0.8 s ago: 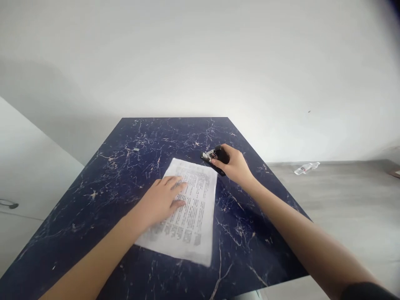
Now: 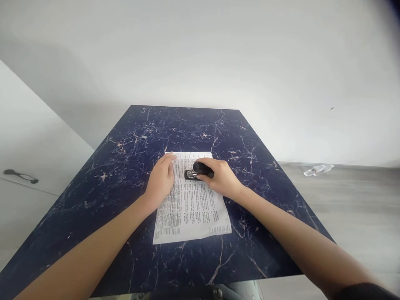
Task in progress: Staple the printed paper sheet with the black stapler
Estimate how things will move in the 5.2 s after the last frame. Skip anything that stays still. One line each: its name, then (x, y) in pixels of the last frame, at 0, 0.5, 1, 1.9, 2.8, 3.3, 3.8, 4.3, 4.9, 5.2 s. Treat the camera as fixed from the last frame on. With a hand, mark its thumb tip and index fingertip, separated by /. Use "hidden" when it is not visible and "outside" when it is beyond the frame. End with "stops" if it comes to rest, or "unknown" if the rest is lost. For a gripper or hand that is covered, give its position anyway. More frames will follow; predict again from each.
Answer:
small strip of staples: hidden hidden hidden hidden hidden hidden (165, 152) (172, 169) (171, 171) hidden
left hand: (171, 163)/(178, 158) (162, 152)/(175, 154) (149, 151)/(176, 157) (152, 154)/(154, 147) (141, 146)/(141, 150) (139, 142)/(143, 136) (165, 155)/(164, 152) (179, 171)/(183, 170) (177, 174)/(180, 173) (170, 175)/(179, 173)
right hand: (199, 176)/(194, 165) (215, 173)/(199, 168) (205, 184)/(194, 172) (199, 177)/(198, 174) (224, 147)/(225, 146) (229, 148)/(234, 137) (206, 167)/(200, 165) (198, 177)/(195, 172) stops

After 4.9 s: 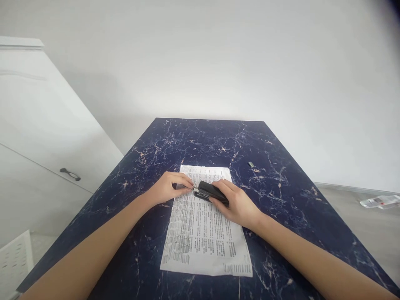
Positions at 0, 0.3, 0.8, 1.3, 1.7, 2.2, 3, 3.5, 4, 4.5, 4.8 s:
black stapler with orange button: (211, 193) (213, 193) (215, 196) (215, 199) (214, 198) (243, 169) (232, 183) (237, 182) (236, 185) (239, 184) (240, 185)
printed paper sheet: (206, 219) (206, 219) (206, 219) (206, 219) (206, 219) (195, 235) (188, 237) (192, 239) (191, 243) (193, 247) (191, 247)
left hand: (191, 191)/(195, 190) (185, 191)/(194, 190) (195, 200)/(193, 201) (203, 207)/(193, 196) (207, 207)/(197, 187) (190, 185)/(191, 181) (191, 191)/(198, 178) (191, 199)/(216, 193) (195, 199)/(214, 191) (192, 200)/(210, 189) (192, 196)/(206, 189)
right hand: (214, 198)/(211, 190) (216, 196)/(212, 188) (216, 202)/(212, 194) (213, 206)/(209, 197) (210, 207)/(208, 196) (244, 170)/(243, 164) (229, 186)/(225, 173) (232, 183)/(227, 173) (228, 186)/(224, 180) (229, 186)/(224, 179) (227, 189)/(222, 182)

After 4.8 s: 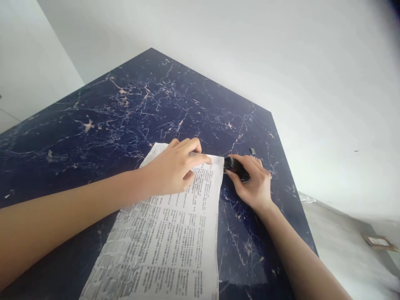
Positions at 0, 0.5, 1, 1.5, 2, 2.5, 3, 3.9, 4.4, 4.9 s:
black stapler with orange button: (236, 167) (234, 169) (226, 173) (223, 174) (223, 174) (223, 175) (223, 179) (221, 174) stops
printed paper sheet: (170, 218) (169, 210) (155, 213) (153, 214) (152, 214) (152, 214) (153, 214) (158, 217) (154, 220) (149, 222)
left hand: (188, 167)/(208, 163) (199, 165)/(211, 153) (203, 169)/(207, 170) (202, 169)/(206, 173) (203, 170)/(207, 173) (203, 168)/(206, 172) (204, 165)/(204, 171) (206, 169)/(207, 177) (206, 174)/(206, 180) (199, 174)/(198, 183)
right hand: (231, 169)/(229, 160) (227, 172)/(228, 159) (219, 178)/(220, 163) (216, 179)/(218, 165) (216, 178)/(217, 165) (216, 180)/(216, 166) (218, 178)/(216, 170) (213, 181)/(216, 170) (229, 175)/(216, 172) (225, 181)/(212, 176)

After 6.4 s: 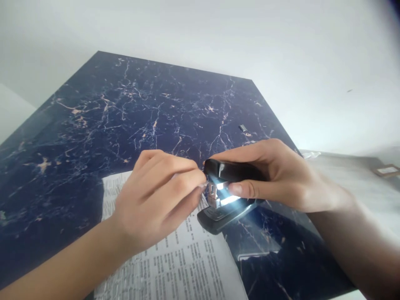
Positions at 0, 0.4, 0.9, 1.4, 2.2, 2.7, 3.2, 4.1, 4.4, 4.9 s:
black stapler with orange button: (230, 193) (233, 193) (238, 200) (235, 191) (232, 190) (230, 187) (234, 159) (218, 167) (217, 176) (208, 188)
printed paper sheet: (164, 248) (168, 248) (168, 253) (168, 250) (165, 249) (163, 248) (173, 237) (167, 245) (163, 244) (161, 247)
left hand: (195, 185)/(208, 189) (196, 187)/(202, 187) (189, 201)/(214, 195) (195, 185)/(205, 190) (199, 182)/(203, 190) (194, 185)/(201, 192) (179, 159)/(179, 154) (174, 167)/(191, 176) (173, 171)/(195, 179) (185, 168)/(190, 162)
right hand: (230, 197)/(217, 188) (226, 194)/(225, 197) (231, 200)/(232, 204) (225, 189)/(223, 189) (223, 190)/(219, 190) (223, 187)/(223, 188) (231, 159)/(222, 148) (215, 171)/(206, 158) (215, 183)/(202, 175) (214, 173)/(203, 154)

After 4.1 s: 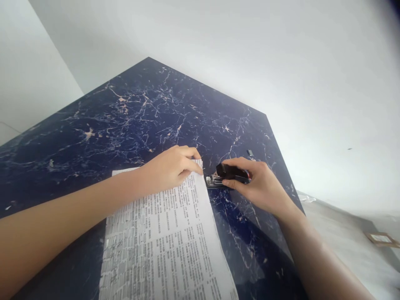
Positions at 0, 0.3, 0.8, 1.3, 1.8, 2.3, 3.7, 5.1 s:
black stapler with orange button: (228, 176) (226, 183) (223, 187) (222, 184) (226, 180) (237, 179) (264, 188) (138, 128)
printed paper sheet: (164, 232) (162, 230) (161, 231) (161, 234) (162, 232) (176, 221) (234, 216) (104, 165)
left hand: (191, 166)/(201, 177) (189, 169)/(204, 182) (200, 169)/(206, 166) (186, 155)/(194, 157) (194, 176)/(190, 176) (198, 214)/(210, 168) (187, 133)/(189, 146) (44, 54)/(49, 62)
right hand: (224, 179)/(219, 166) (222, 188)/(213, 179) (231, 177)/(223, 161) (201, 181)/(197, 160) (229, 168)/(228, 178) (235, 188)/(239, 183) (276, 146)/(254, 146) (138, 145)/(134, 104)

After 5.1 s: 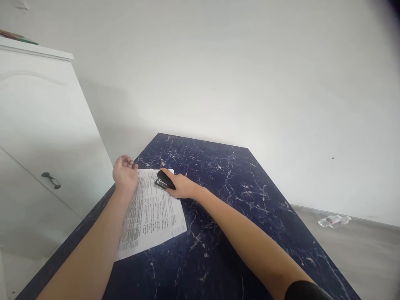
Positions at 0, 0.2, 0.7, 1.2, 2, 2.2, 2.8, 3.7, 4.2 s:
black stapler with orange button: (165, 182) (187, 187) (223, 197) (215, 207) stops
printed paper sheet: (149, 210) (165, 216) (206, 235) stops
left hand: (126, 157)/(125, 159) (160, 160)/(161, 165) (202, 213)/(206, 194) (206, 222)/(208, 193) (192, 173)/(202, 180) (200, 181)/(208, 185) (201, 181)/(202, 175) (170, 168)/(169, 178) unknown
right hand: (167, 193)/(162, 169) (192, 195)/(184, 177) (226, 199)/(224, 195) (235, 207)/(220, 197) (227, 210)/(217, 202) (224, 214)/(213, 207) (219, 208)/(218, 195) (229, 172)/(233, 174) (175, 164)/(169, 162)

